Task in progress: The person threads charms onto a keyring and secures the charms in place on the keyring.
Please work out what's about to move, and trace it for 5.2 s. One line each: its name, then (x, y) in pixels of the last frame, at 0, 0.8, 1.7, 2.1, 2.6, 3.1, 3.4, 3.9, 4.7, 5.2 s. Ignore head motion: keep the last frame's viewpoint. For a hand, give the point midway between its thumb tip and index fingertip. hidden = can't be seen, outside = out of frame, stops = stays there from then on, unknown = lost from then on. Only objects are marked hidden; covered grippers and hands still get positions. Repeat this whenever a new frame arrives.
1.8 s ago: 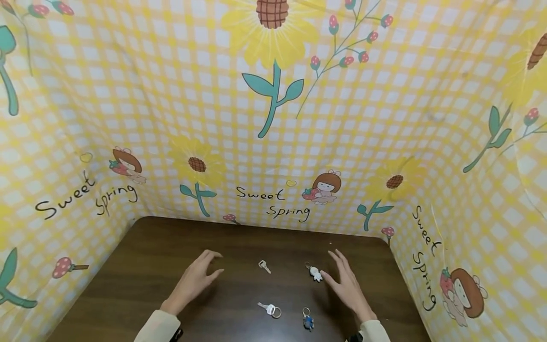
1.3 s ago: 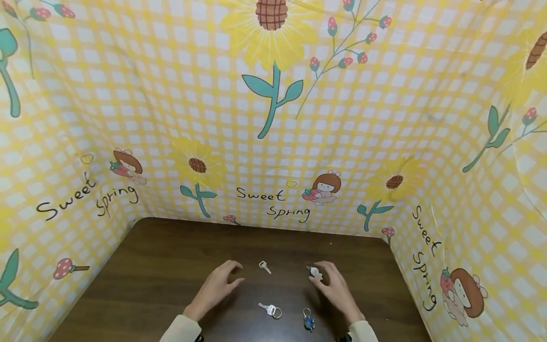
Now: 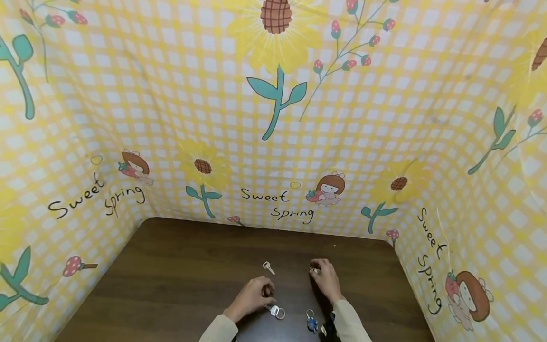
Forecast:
white astronaut charm keychain: (317, 273) (314, 271) (315, 276) (316, 277) (316, 275) (312, 267) (305, 261) (303, 258) (301, 261) (300, 261)
large silver key with ring: (274, 311) (277, 314) (278, 310) (279, 306) (278, 302) (280, 286) (282, 272) (288, 259) (290, 253) (289, 249)
left hand: (266, 295) (272, 315) (272, 308) (272, 304) (272, 294) (273, 276) (275, 263) (278, 251) (277, 245) (277, 246)
right hand: (300, 265) (298, 266) (300, 265) (302, 262) (304, 260) (302, 251) (302, 247) (300, 240) (295, 240) (295, 242)

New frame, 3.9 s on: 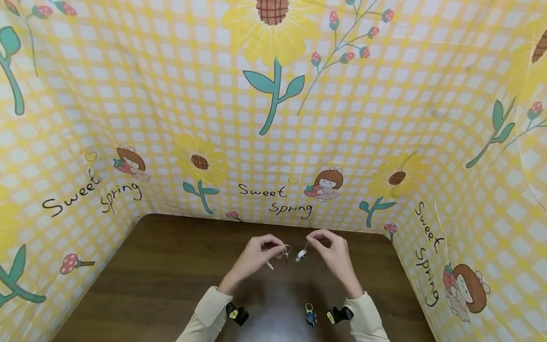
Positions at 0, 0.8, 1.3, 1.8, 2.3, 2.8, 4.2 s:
white astronaut charm keychain: (302, 254) (300, 257) (299, 258) (296, 258) (295, 259) (294, 261) (294, 265)
right hand: (298, 236) (293, 236) (293, 237) (291, 238) (291, 239) (289, 240) (288, 244)

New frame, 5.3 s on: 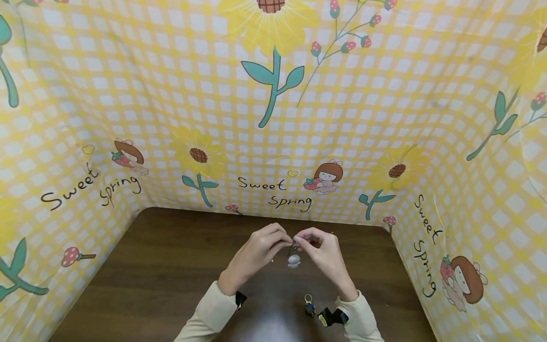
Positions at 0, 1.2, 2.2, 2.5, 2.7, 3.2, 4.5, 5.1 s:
large silver key with ring: (292, 246) (290, 244) (292, 245) (292, 245) (290, 247) (290, 248) (288, 251) (285, 255)

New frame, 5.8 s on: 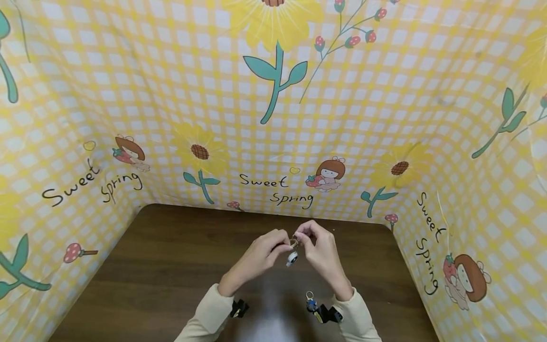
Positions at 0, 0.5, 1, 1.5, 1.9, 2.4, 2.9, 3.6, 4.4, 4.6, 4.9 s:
white astronaut charm keychain: (292, 256) (292, 257) (294, 256) (293, 256) (293, 258) (293, 255) (297, 252) (306, 251) (323, 259) (326, 261) (332, 266)
large silver key with ring: (291, 245) (291, 243) (291, 247) (292, 245) (293, 243) (294, 243) (295, 246) (309, 251) (324, 260) (327, 263) (333, 268)
left hand: (281, 247) (282, 244) (280, 242) (282, 245) (283, 244) (282, 243) (283, 242) (274, 241) (256, 243) (254, 245) (252, 246)
right hand: (287, 232) (287, 233) (289, 231) (287, 234) (287, 232) (289, 229) (291, 230) (302, 236) (319, 245) (322, 247) (327, 252)

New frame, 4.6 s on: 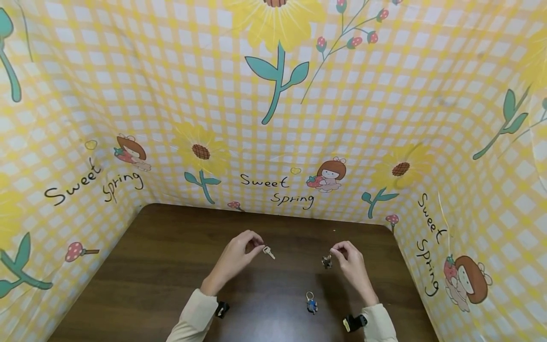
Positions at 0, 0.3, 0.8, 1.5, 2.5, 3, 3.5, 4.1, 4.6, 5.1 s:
white astronaut charm keychain: (327, 261) (332, 267) (339, 270) stops
large silver key with ring: (327, 263) (333, 269) (342, 273) (347, 277) stops
right hand: (323, 248) (328, 253) (338, 259) (347, 262) (316, 266) (300, 274) (289, 290) (291, 292) (294, 294) (296, 293)

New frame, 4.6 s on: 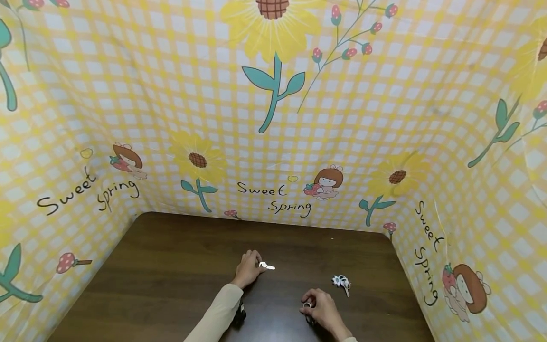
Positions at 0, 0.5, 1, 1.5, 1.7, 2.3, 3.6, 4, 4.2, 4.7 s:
small silver key: (266, 266) (267, 269) (265, 270) (266, 266) (266, 263) (273, 251) (281, 244) (283, 245) (280, 248) (283, 250)
blue charm keychain: (309, 312) (309, 316) (308, 313) (306, 301) (304, 297) (304, 283) (298, 268) stops
left hand: (256, 263) (256, 263) (255, 259) (258, 256) (260, 255) (265, 247) (269, 240) (272, 241) (274, 242) (276, 245)
right hand: (292, 303) (294, 302) (297, 297) (298, 285) (299, 283) (296, 267) (292, 254) stops

